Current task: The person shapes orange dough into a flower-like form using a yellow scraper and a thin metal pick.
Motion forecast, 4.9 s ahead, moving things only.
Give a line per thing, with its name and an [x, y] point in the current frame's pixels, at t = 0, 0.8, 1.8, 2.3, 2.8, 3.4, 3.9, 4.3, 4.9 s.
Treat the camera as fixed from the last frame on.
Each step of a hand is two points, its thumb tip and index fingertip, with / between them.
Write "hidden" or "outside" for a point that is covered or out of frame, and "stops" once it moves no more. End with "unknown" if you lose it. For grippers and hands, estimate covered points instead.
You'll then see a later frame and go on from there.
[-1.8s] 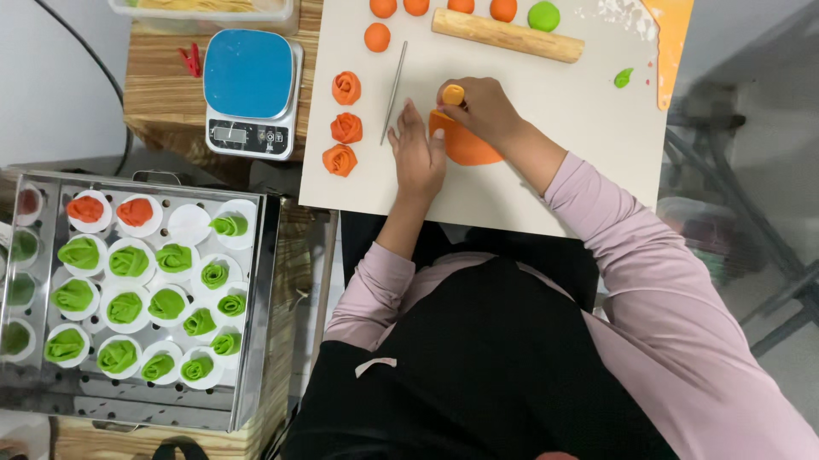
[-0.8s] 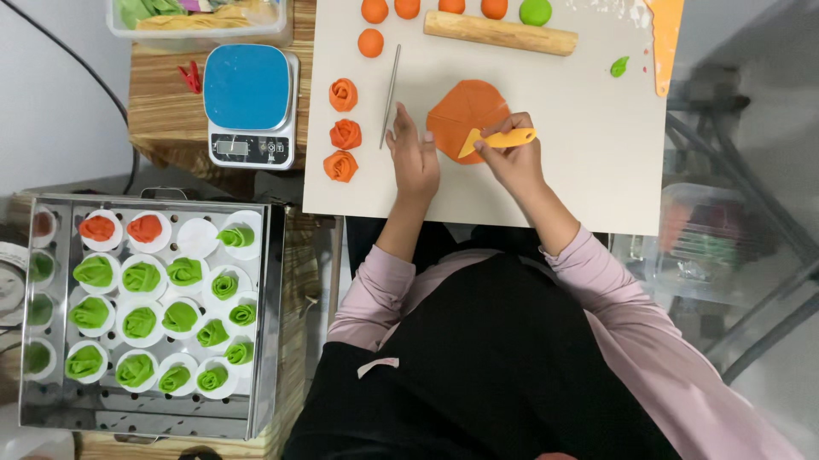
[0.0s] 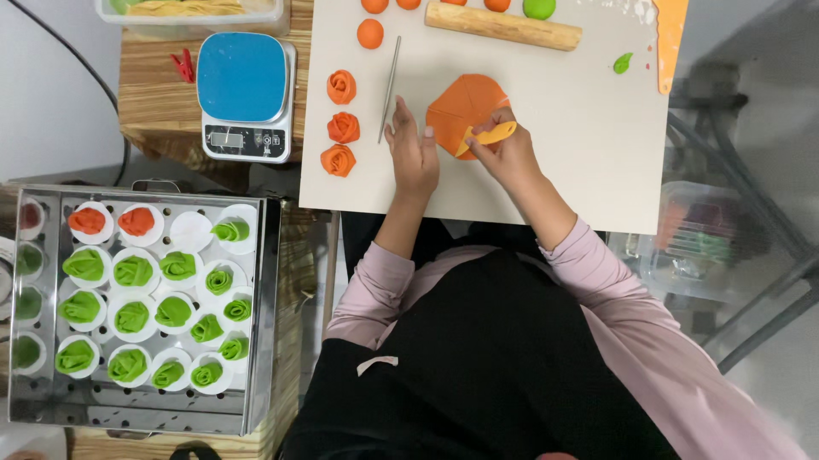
small yellow scraper: [486, 137] [529, 159] [555, 98] [555, 89] stops
left hand: [429, 129]/[401, 99] [434, 130]/[403, 101] [446, 129]/[416, 101] [449, 130]/[419, 102] [483, 112]/[479, 97] [503, 114]/[506, 108] [501, 113]/[499, 109] stops
right hand: [470, 139]/[489, 130] [507, 165]/[534, 154] [511, 120]/[519, 101] [514, 105]/[519, 105] [507, 106]/[511, 111] [513, 105]/[516, 105] [501, 118]/[510, 120] [496, 117]/[507, 106] [495, 118]/[511, 120]

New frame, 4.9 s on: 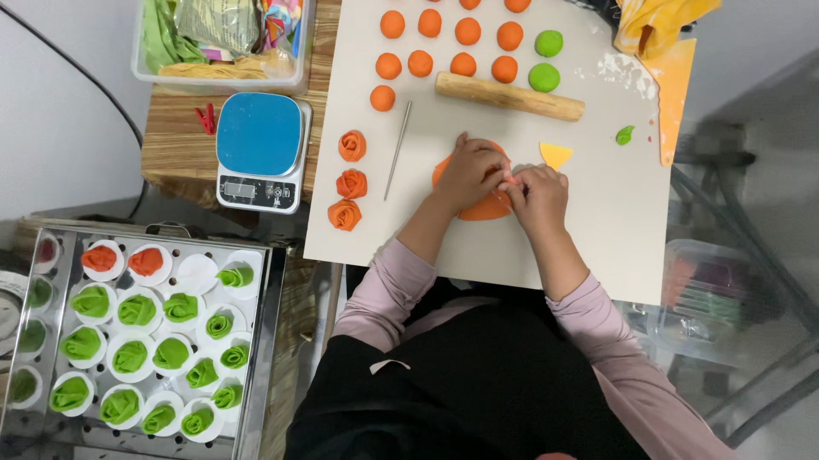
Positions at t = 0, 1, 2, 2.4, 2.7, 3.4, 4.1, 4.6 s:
left hand: [506, 176]/[504, 175] [508, 179]/[504, 178] [504, 163]/[509, 152] [495, 163]/[498, 157] [485, 159]/[491, 155] [475, 169]/[476, 163] stops
right hand: [500, 185]/[515, 188] [505, 187]/[514, 188] [502, 184]/[511, 180] [504, 182]/[509, 172] [508, 176]/[504, 170] [491, 180]/[495, 162] stops

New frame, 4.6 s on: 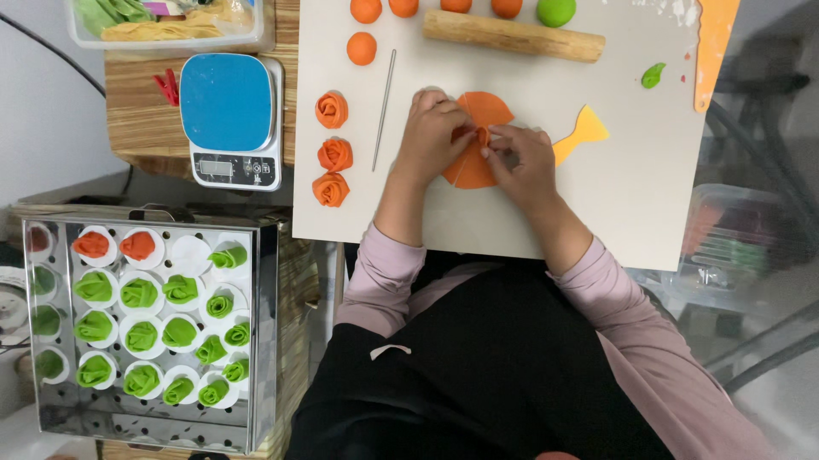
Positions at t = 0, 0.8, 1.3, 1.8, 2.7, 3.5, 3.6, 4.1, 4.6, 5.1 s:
left hand: [472, 134]/[469, 128] [469, 140]/[471, 136] [469, 151]/[471, 143] [479, 157]/[470, 134] [481, 158]/[475, 148] [472, 153]/[471, 148] [471, 154]/[468, 148] [469, 152]/[470, 147] [470, 155]/[467, 148] [463, 156]/[467, 152]
right hand: [483, 148]/[490, 130] [484, 150]/[490, 141] [484, 150]/[492, 141] [488, 151]/[493, 141] [486, 156]/[491, 146] [481, 162]/[483, 152] stops

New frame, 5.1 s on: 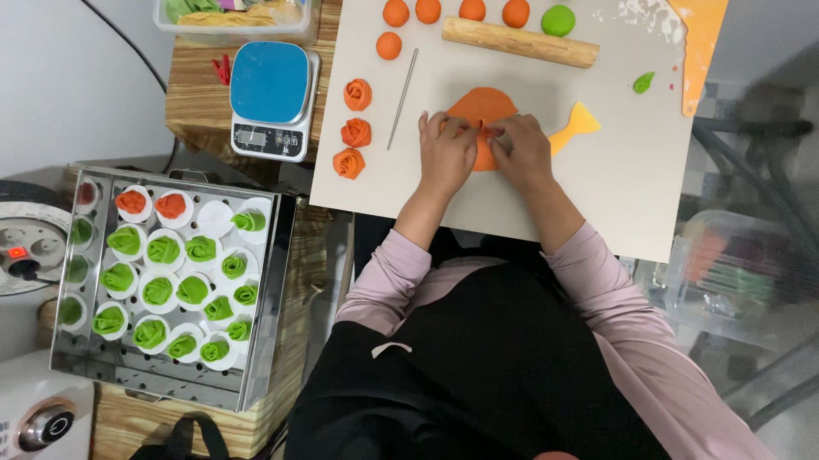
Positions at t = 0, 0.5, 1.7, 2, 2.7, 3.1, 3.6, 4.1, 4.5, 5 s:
right hand: [492, 140]/[490, 131] [490, 138]/[491, 127] [490, 140]/[485, 135] [490, 140]/[484, 134] [487, 139]/[484, 137] [488, 140]/[485, 136] [488, 139]/[485, 137] [488, 137]/[487, 136] [490, 137]/[488, 136] [503, 123]/[502, 121]

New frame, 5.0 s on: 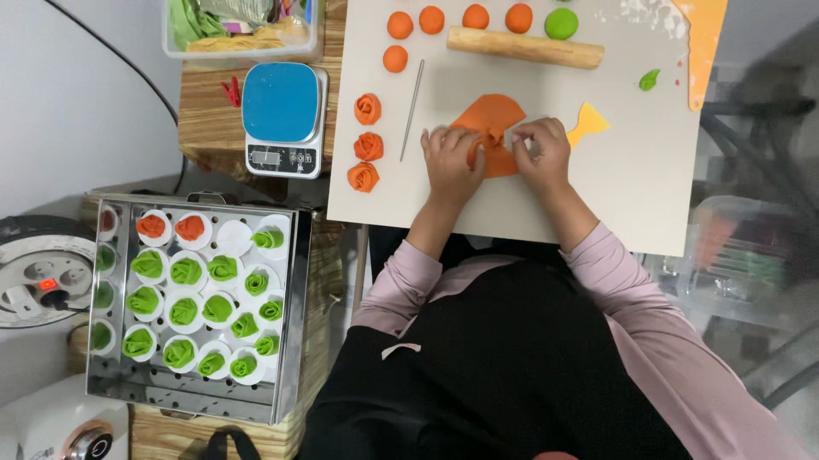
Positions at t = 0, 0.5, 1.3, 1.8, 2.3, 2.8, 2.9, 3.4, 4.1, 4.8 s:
left hand: [481, 146]/[480, 137] [478, 148]/[461, 118] [455, 132]/[453, 115] [453, 133]/[446, 124] [442, 129]/[442, 121] [441, 129]/[439, 118] [440, 129]/[440, 118] [456, 144]/[449, 135] [457, 141]/[454, 136] [456, 141]/[453, 143]
right hand: [516, 134]/[515, 133] [509, 131]/[508, 129] [540, 115]/[538, 114] [527, 115]/[527, 112] [470, 118]/[458, 111] [454, 132]/[456, 128] [451, 132]/[455, 128] [447, 129]/[462, 129] [457, 131]/[468, 132] [461, 128]/[463, 132]

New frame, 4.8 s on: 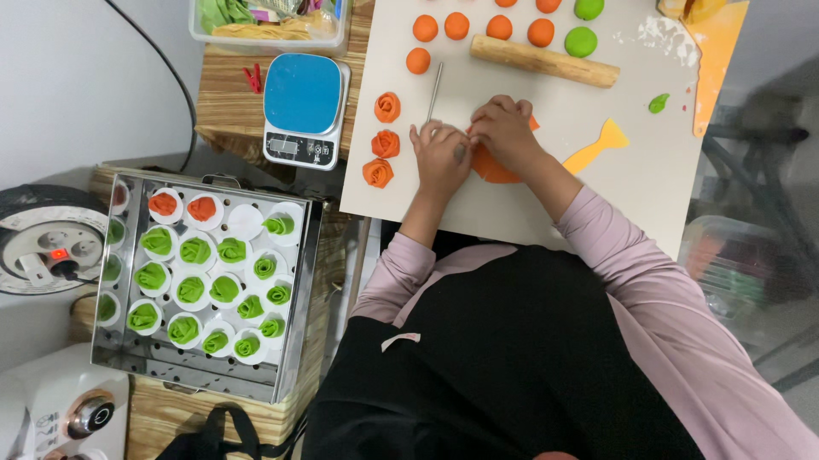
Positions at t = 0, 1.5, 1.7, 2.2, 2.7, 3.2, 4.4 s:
left hand: [470, 147]/[466, 149] [478, 159]/[473, 160] [485, 166]/[475, 158] [487, 166]/[492, 165] [499, 164]/[507, 150] [511, 165]/[509, 154] [512, 166]/[512, 161]
right hand: [475, 135]/[476, 139] [480, 134]/[484, 135] [483, 132]/[487, 135] [504, 127]/[496, 133] [505, 120]/[497, 125] [505, 122]/[497, 125] [527, 129]/[511, 125]

